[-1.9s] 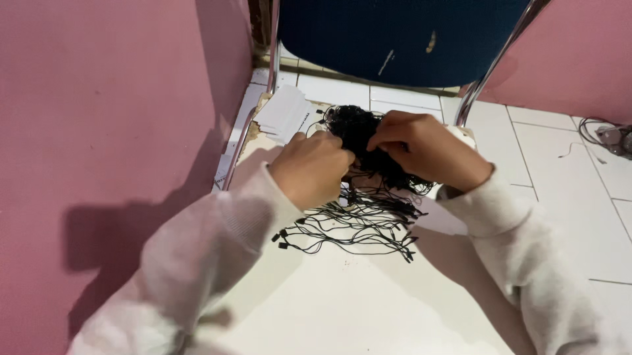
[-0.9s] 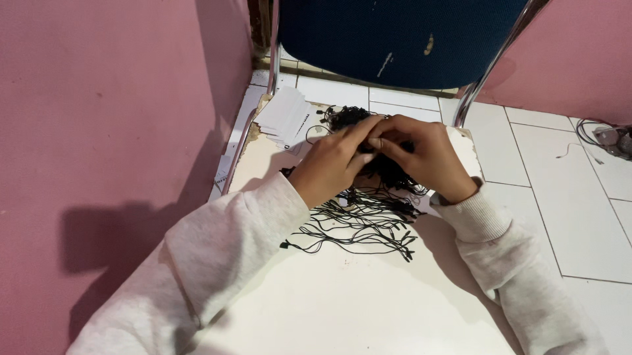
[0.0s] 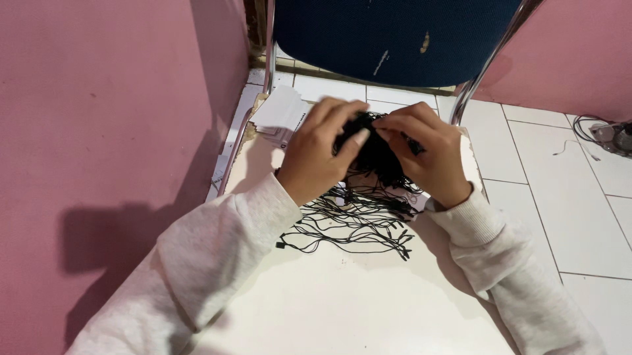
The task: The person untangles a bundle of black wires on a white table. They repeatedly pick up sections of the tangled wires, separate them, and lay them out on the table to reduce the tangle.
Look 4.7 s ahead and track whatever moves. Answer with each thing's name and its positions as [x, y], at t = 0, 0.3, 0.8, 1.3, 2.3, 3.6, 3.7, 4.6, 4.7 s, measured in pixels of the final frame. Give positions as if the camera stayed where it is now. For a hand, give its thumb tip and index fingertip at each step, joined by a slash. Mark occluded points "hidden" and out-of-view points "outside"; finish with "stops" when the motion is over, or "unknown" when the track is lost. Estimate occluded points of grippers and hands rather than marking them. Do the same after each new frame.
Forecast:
single black cord with tab: [369, 125] [368, 141] [370, 143] [361, 126] [345, 193] hidden hidden hidden hidden
left hand: [363, 133]/[366, 105] [372, 150]/[373, 140] [369, 137]/[370, 138] [336, 118]/[341, 130] [287, 189]/[291, 186] [361, 180]/[364, 178] [359, 176]/[361, 175] [374, 187]/[379, 162] [378, 185]/[378, 167]
right hand: [384, 128]/[377, 126] [377, 139]/[372, 131] [370, 148]/[367, 137] [384, 125]/[378, 121] [410, 204]/[402, 199] [399, 185]/[392, 177] [397, 188]/[383, 175] [387, 175]/[384, 174] [387, 171]/[387, 170]

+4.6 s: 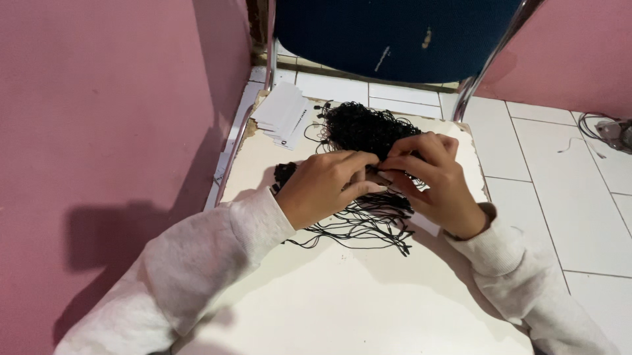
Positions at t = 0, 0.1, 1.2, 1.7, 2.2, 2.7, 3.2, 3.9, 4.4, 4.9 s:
single black cord with tab: [378, 170] [380, 167] [357, 146] [345, 130] [340, 122] [344, 213] hidden hidden hidden hidden
left hand: [375, 183]/[379, 158] [378, 182]/[378, 163] [332, 118]/[338, 125] [297, 103]/[321, 116] [275, 97]/[290, 105] [286, 204]/[296, 208] [283, 209]/[295, 208] [280, 196]/[293, 193] stops
right hand: [388, 172]/[385, 170] [388, 167]/[387, 166] [388, 157]/[382, 151] [388, 153]/[383, 155] [408, 154]/[405, 144] [404, 223]/[396, 220] [404, 225]/[399, 215] [396, 169]/[389, 162] [402, 155]/[393, 150] [414, 185]/[412, 178]

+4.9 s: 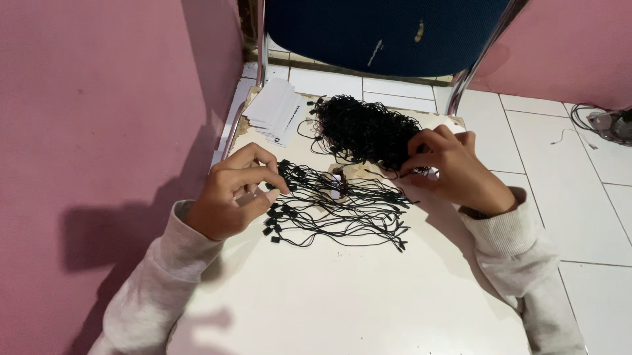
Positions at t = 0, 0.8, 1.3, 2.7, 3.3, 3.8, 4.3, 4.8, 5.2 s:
single black cord with tab: [397, 175] [364, 183] [359, 168] [347, 142] [341, 134] [321, 135] stops
left hand: [274, 194]/[285, 195] [366, 205]/[360, 173] [342, 178]/[342, 177] [309, 141]/[308, 155] [283, 130]/[290, 145] [276, 120]/[285, 134] [267, 116]/[277, 128] [276, 118]/[284, 131] [278, 121]/[286, 132]
right hand: [409, 181]/[407, 174] [369, 191]/[373, 183] [387, 162]/[379, 152] [391, 152]/[389, 135] [408, 134]/[406, 129] [391, 154]/[380, 144] [416, 154]/[397, 128] [394, 172]/[395, 168] [394, 164]/[395, 161]

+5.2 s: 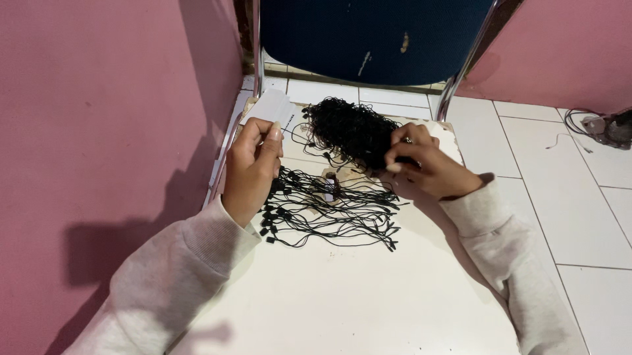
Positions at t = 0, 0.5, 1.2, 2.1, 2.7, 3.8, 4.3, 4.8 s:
single black cord with tab: [315, 142] [316, 143] [316, 127] [326, 144] [313, 140] [308, 124] [324, 147] [329, 160]
left hand: [274, 129]/[281, 139] [277, 129]/[285, 138] [246, 119]/[254, 127] [246, 121]/[251, 123] [258, 116]/[267, 123] [230, 113]/[242, 116] [287, 136]/[297, 137] [298, 168]/[298, 179]
right hand: [387, 168]/[388, 166] [384, 165]/[375, 154] [387, 133]/[392, 134] [422, 124]/[422, 126] [370, 163]/[364, 140] [384, 132]/[377, 136] [363, 150]/[366, 103] [373, 162]/[357, 151]

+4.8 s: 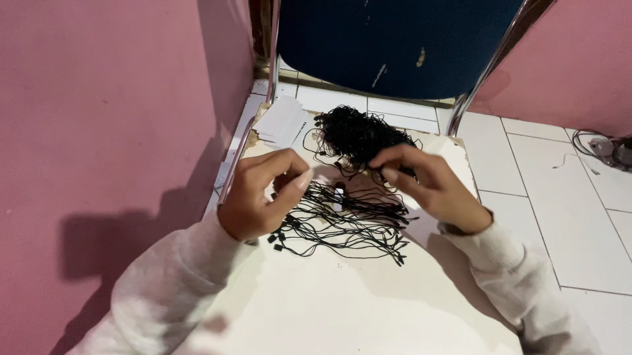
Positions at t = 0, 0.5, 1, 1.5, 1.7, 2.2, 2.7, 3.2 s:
single black cord with tab: [342, 170] [339, 234] hidden hidden hidden hidden hidden hidden
left hand: [312, 176]/[310, 187] [285, 231]/[281, 231] [330, 184]/[333, 179] [338, 166]/[342, 156] [335, 168]/[334, 159] [341, 153]/[342, 146] [376, 135]/[364, 133] [363, 122]/[351, 133]
right hand: [385, 174]/[370, 162] [402, 237]/[392, 239] [396, 174]/[382, 169] [364, 169]/[364, 161] [363, 169]/[366, 162] [368, 166]/[366, 155] [361, 149]/[361, 147] [384, 127]/[381, 124]

